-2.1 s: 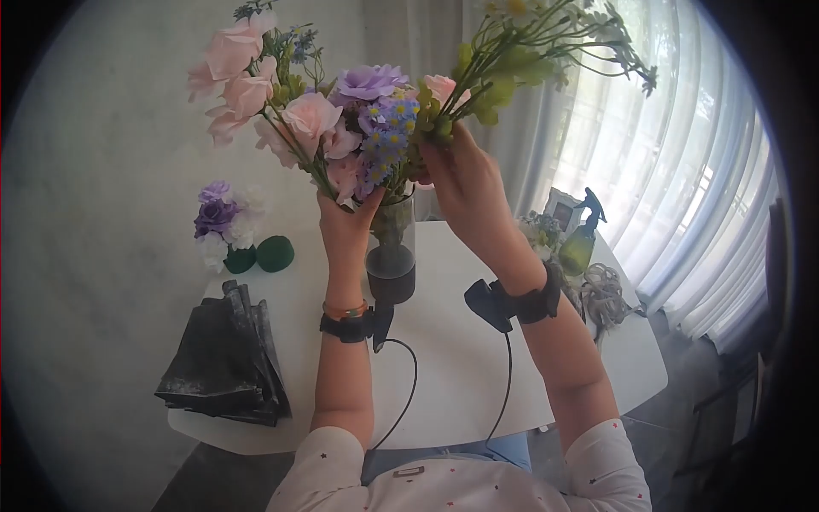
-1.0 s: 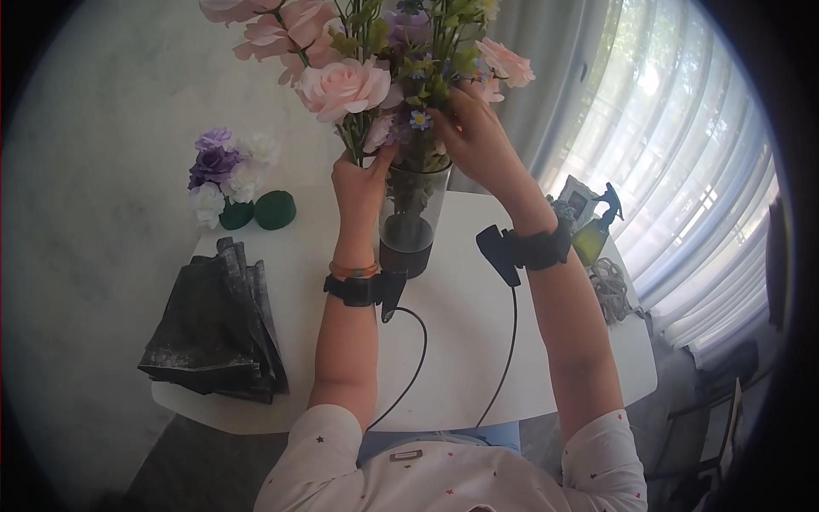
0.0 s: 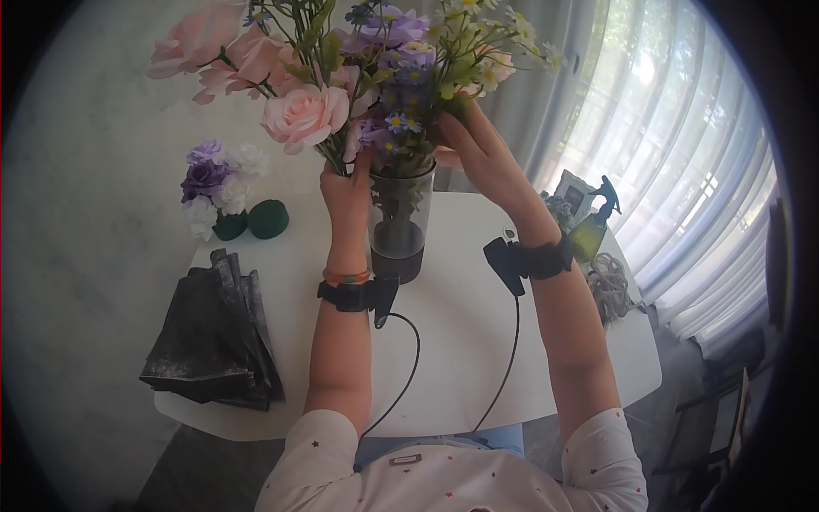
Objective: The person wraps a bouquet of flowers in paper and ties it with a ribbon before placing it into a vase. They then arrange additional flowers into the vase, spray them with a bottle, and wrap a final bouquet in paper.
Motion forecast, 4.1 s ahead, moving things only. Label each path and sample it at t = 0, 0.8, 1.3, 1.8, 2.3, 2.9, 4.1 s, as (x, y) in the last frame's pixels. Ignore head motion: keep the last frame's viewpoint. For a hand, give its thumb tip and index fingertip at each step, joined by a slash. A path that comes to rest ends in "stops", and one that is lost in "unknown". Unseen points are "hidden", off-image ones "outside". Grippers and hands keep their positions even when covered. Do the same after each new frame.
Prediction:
white daisy sprig: (471, 58) (429, 122) (525, 107) stops
blue daisy sprig: (314, 38) (332, 26) (324, 2) outside outside (531, 8) (502, 60)
pink rose stem with three blooms: (262, 79) (275, 68) (244, 89) (111, 155) (176, 124) (374, 62) (414, 76)
left hand: (364, 148)/(361, 143) (370, 149)/(361, 139) (335, 152)/(313, 132) (355, 150)/(363, 159) (344, 185)/(366, 178) (385, 159)/(358, 140) (401, 155)/(390, 150)
right hand: (441, 127)/(432, 111) (429, 158)/(420, 141) (473, 166)/(471, 136) (460, 205)/(450, 154) (421, 139)/(433, 144) (426, 94)/(441, 99) (447, 157)/(461, 152)

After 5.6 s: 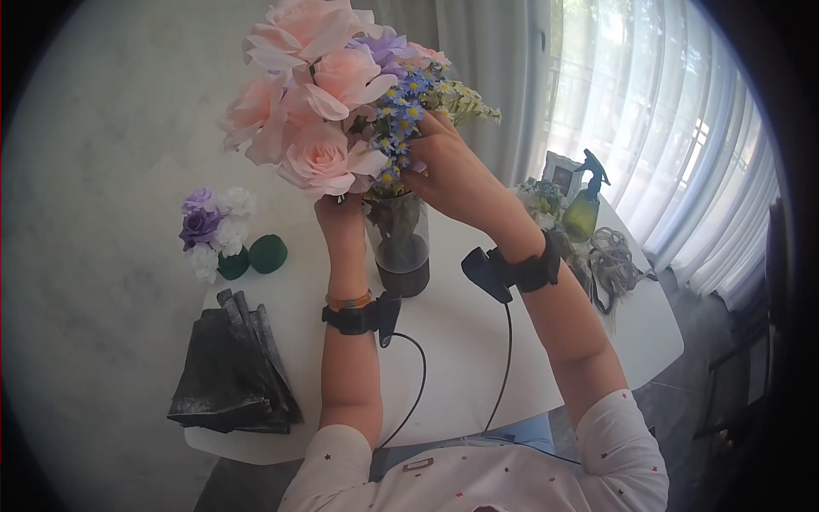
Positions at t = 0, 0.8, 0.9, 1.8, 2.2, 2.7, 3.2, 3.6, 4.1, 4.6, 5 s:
blue daisy sprig: (401, 122) (424, 117) (369, 158) stops
pink rose stem with three blooms: (326, 102) (280, 42) (333, 31) (668, 128) (625, 60) (376, 21) (399, 98) (401, 97) (393, 120) (392, 134) (394, 138)
left hand: (358, 178)/(348, 167) (324, 200)/(332, 215) (373, 207)/(383, 228) (417, 196)/(374, 163) (396, 172)/(358, 159) (381, 176)/(341, 163) (370, 177)/(346, 162) (371, 183)/(347, 164) (371, 178)/(351, 163) (369, 176)/(346, 156) (353, 176)/(346, 161)
right hand: (403, 173)/(411, 170) (432, 184)/(433, 160) (450, 183)/(450, 157) (575, 174)/(568, 157) (549, 111)/(555, 95) (400, 100)/(403, 92) (415, 169)/(402, 150) (424, 173)/(419, 158) (419, 191)/(411, 169) (416, 191)/(412, 178) (410, 190)/(399, 165)

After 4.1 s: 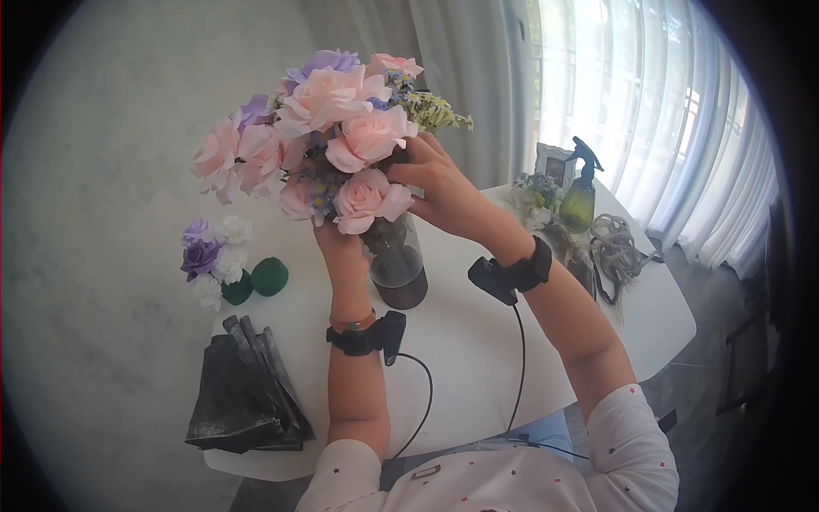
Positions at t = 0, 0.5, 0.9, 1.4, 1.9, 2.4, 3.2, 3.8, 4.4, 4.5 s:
pink rose stem with three blooms: (358, 141) (360, 154) (363, 159) (331, 162) stops
bouquet of blue daisies and white flowers: (535, 198) (535, 198) (535, 198) (537, 201) (539, 203) (492, 130) (482, 97) (502, 115) (505, 124) (509, 123)
dark gray wrapping paper: (575, 256) (575, 256) (575, 256) (582, 269) (586, 276) (560, 239) (570, 233) (551, 251) (538, 263) (542, 262)
beige raffia ribbon: (577, 249) (577, 249) (577, 249) (566, 242) (555, 235) (543, 228) (556, 213) (544, 228) (527, 244) (540, 238)
pale daisy sprig with green leaves: hidden hidden hidden hidden hidden hidden (525, 85) (542, 105) (541, 120) (545, 118)
left hand: (352, 198)/(333, 184) (348, 196)/(327, 178) (334, 198)/(327, 182) (317, 206)/(315, 194) (287, 222)/(272, 204) (310, 243)/(287, 218) (516, 198)/(527, 196) (515, 209)/(524, 210) (497, 208)/(509, 209) (503, 208)/(515, 211)
right hand: (397, 206)/(387, 186) (395, 206)/(390, 194) (389, 207)/(375, 183) (510, 201)/(508, 200) (559, 245)/(568, 240) (535, 206)/(539, 200) (558, 201)/(549, 193) (549, 243)/(558, 233) (563, 259)/(566, 241) (557, 254)/(561, 236)

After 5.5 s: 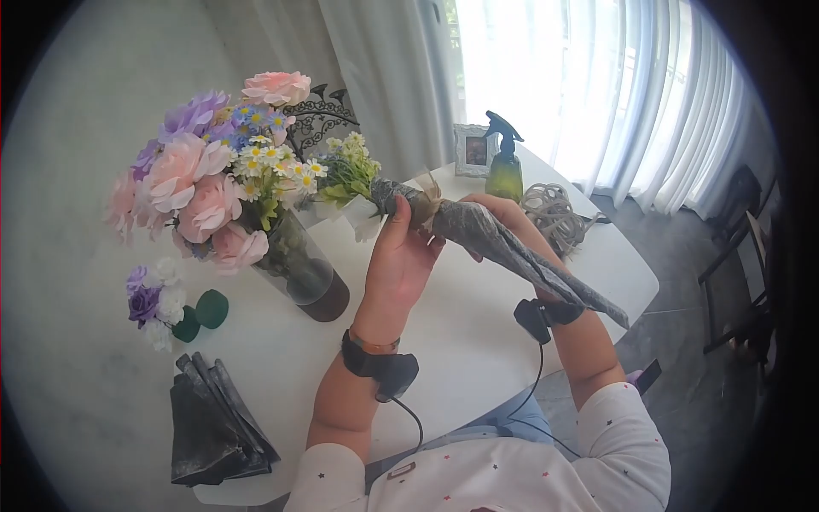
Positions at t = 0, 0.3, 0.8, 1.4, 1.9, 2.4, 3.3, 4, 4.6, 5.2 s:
bouquet of blue daisies and white flowers: (351, 179) (360, 178) (395, 153) (359, 160) (396, 151) (373, 165) (371, 132) (403, 136) (174, 213) (164, 194)
dark gray wrapping paper: (480, 236) (484, 245) (502, 273) (502, 260) (483, 277) (501, 263) (489, 280) (485, 279) (380, 261) (368, 267)
beige raffia ribbon: (430, 207) (453, 252) (508, 240) (491, 278) (531, 253) (477, 271) (477, 267) (540, 233) (477, 281) (570, 192)
pale daisy sprig with green leaves: (351, 160) (355, 149) (415, 117) (369, 118) (422, 129) (381, 130) (405, 81) (449, 69) (150, 98) (154, 82)
left hand: (394, 196)/(424, 190) (431, 209)/(443, 206) (477, 233)/(482, 234) (455, 225)/(459, 207) (452, 217)/(461, 219) (457, 220)/(464, 226) (458, 238)/(461, 209) (476, 243)/(469, 226) (354, 255)/(316, 220) (331, 253)/(292, 214)
right hand: (466, 228)/(455, 227) (480, 295)/(464, 300) (569, 231)/(558, 227) (530, 372)/(522, 388) (634, 300)/(625, 299) (488, 340)/(472, 323) (485, 334)/(480, 328) (617, 248)/(617, 208) (497, 290)/(494, 283) (574, 192)/(576, 185)

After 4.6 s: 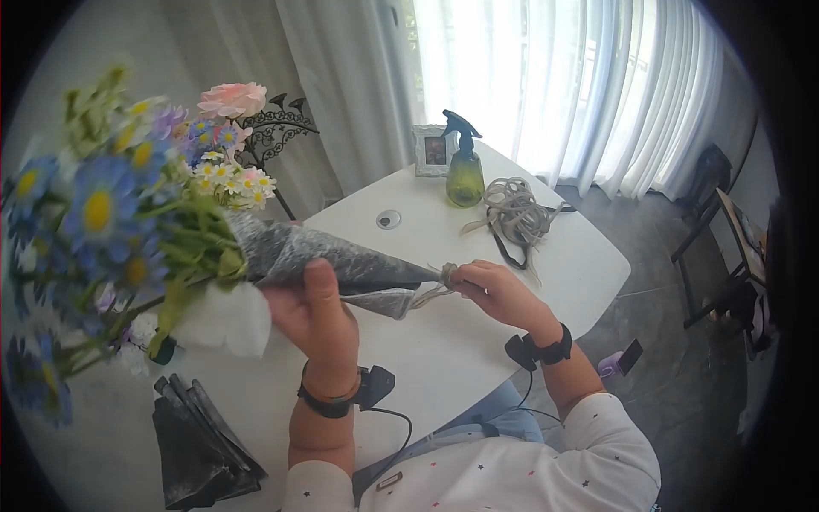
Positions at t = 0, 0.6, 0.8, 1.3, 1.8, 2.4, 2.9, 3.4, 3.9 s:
bouquet of blue daisies and white flowers: (134, 230) (124, 213) (157, 171) (283, 124) (299, 25) (381, 26) (396, 33) (442, 26) (411, 50)
dark gray wrapping paper: (339, 265) (446, 238) (304, 253) (377, 254) (234, 234) (299, 204) (345, 180) (354, 180) (283, 201)
beige raffia ribbon: (443, 279) (532, 183) (520, 205) stops
pale daisy sprig with green leaves: (109, 115) (113, 99) (174, 49) (316, 45) (371, 18) outside (456, 3) (468, 11) hidden
left hand: (312, 261)/(274, 229) (289, 261)/(250, 225) (315, 251)/(281, 212) (382, 228)/(368, 211) (302, 242)/(298, 205) (318, 255)/(317, 231) (311, 269)/(309, 249) (279, 237)/(271, 224) (292, 234)/(266, 233)
right hand: (464, 286)/(461, 279) (536, 183)/(538, 176) (526, 210)/(525, 203) (405, 288)/(384, 238) (331, 247)/(321, 196) (355, 196)/(349, 165) (377, 166)/(377, 145) (397, 155)/(402, 133) (372, 192)/(378, 147)

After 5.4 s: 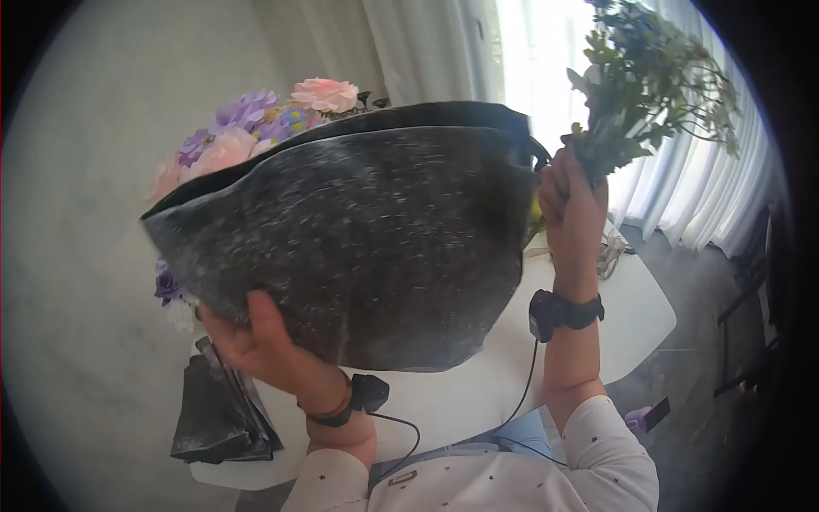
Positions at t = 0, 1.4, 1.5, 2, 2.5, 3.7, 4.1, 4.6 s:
bouquet of blue daisies and white flowers: (640, 90) (600, 132) (596, 126) (533, 100) (520, 107) (287, 114) (194, 154) (148, 190)
dark gray wrapping paper: (358, 230) (215, 405) (211, 407) (203, 410) stops
pale daisy sprig with green leaves: (672, 96) hidden hidden (596, 87) (570, 124) (553, 139) (428, 64) (245, 64)
left hand: (243, 296)/(213, 273) (190, 405)/(170, 388) (188, 405)/(168, 388) (291, 327)/(290, 322) (454, 253)/(466, 262) (319, 223)/(265, 221) (285, 226)/(242, 237) (265, 233)/(236, 248)
right hand: (570, 148)/(565, 150) (561, 162)/(549, 146) (554, 165)/(541, 147) (481, 189)/(461, 186) (457, 197)/(437, 205) (510, 160)/(492, 144) (366, 134)/(358, 116) (234, 177)/(225, 135)

